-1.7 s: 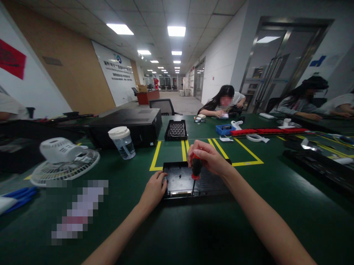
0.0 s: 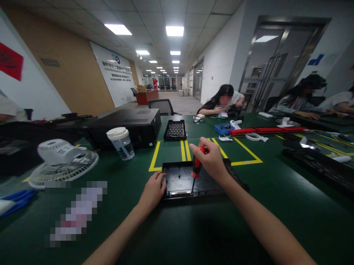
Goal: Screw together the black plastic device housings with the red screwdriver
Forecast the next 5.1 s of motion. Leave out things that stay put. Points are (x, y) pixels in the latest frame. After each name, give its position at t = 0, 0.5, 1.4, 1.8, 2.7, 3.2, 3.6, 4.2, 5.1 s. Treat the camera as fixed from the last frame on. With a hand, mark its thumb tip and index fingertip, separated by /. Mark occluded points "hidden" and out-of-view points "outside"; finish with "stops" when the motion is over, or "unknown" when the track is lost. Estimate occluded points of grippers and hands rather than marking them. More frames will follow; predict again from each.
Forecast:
right hand: (192, 146)/(203, 154) (195, 147)/(202, 154) (196, 150)/(199, 161) (201, 147)/(199, 159) (198, 149)/(194, 156) (198, 148)/(193, 154) (196, 149)/(194, 153) (194, 153)/(197, 155) (191, 149)/(200, 153)

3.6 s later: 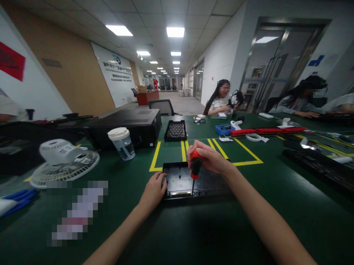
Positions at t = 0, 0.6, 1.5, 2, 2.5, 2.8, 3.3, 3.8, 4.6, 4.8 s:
right hand: (197, 150)/(195, 154) (195, 153)/(198, 156) (192, 150)/(201, 153) (191, 148)/(202, 154) (192, 147)/(202, 156) (192, 148)/(202, 156) (191, 149)/(186, 152) (194, 156)/(194, 162) stops

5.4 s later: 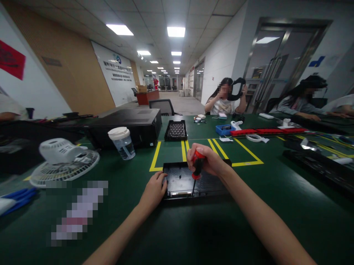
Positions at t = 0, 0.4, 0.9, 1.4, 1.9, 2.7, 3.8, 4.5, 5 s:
right hand: (197, 149)/(194, 158) (195, 152)/(193, 159) (194, 153)/(194, 156) (194, 153)/(199, 156) (191, 152)/(200, 155) (194, 146)/(206, 155) (192, 152)/(184, 156) (201, 147)/(197, 159) (198, 150)/(193, 161)

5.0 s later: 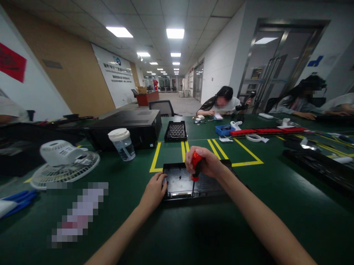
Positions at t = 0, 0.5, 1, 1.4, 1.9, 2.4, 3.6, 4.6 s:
red and black screwdriver: (196, 172) (195, 172) (194, 172) (194, 172) (194, 171) (194, 170) (201, 161) (201, 163)
left hand: (166, 181)/(169, 177) (166, 181)/(169, 177) (166, 181)/(169, 177) (166, 181)/(169, 177) (166, 181)/(169, 177) (166, 181)/(169, 177) (168, 180)/(169, 175) (181, 180)/(181, 178)
right hand: (196, 151)/(192, 161) (195, 152)/(191, 160) (195, 152)/(190, 159) (194, 151)/(190, 157) (193, 152)/(191, 157) (191, 149)/(192, 153) (211, 132)/(208, 140) (205, 141)/(208, 144)

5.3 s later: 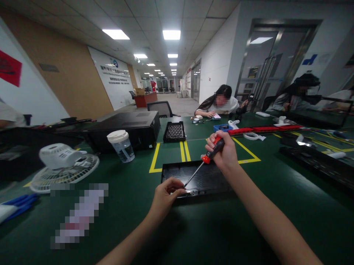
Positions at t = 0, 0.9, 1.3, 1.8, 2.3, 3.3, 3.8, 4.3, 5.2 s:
red and black screwdriver: (206, 160) (207, 162) (208, 164) (211, 167) (209, 166) (177, 166) (174, 169) (172, 170) (168, 172)
small black screw: (183, 188) (182, 190) (182, 191) (188, 193) (186, 192) (171, 192) (170, 195) stops
left hand: (185, 189)/(183, 187) (184, 193)/(180, 191) (184, 192)/(181, 191) (187, 196)/(185, 194) (173, 180)/(176, 178) (163, 180)/(162, 175) stops
right hand: (217, 132)/(220, 140) (223, 134)/(224, 140) (227, 138)/(226, 144) (231, 138)/(229, 148) (227, 137)/(225, 146) (174, 140)/(176, 146) (169, 146)/(172, 151) (168, 146)/(170, 152) (161, 153)/(163, 158)

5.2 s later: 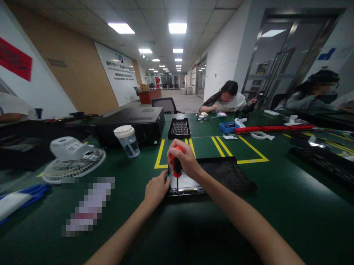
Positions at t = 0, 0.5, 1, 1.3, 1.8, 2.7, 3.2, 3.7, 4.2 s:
right hand: (170, 149)/(172, 154) (172, 151)/(166, 156) (170, 151)/(166, 156) (168, 151)/(164, 154) (165, 155)/(168, 155) (165, 152)/(176, 152) (166, 152)/(176, 153) (176, 143)/(166, 149) (181, 144)/(170, 148)

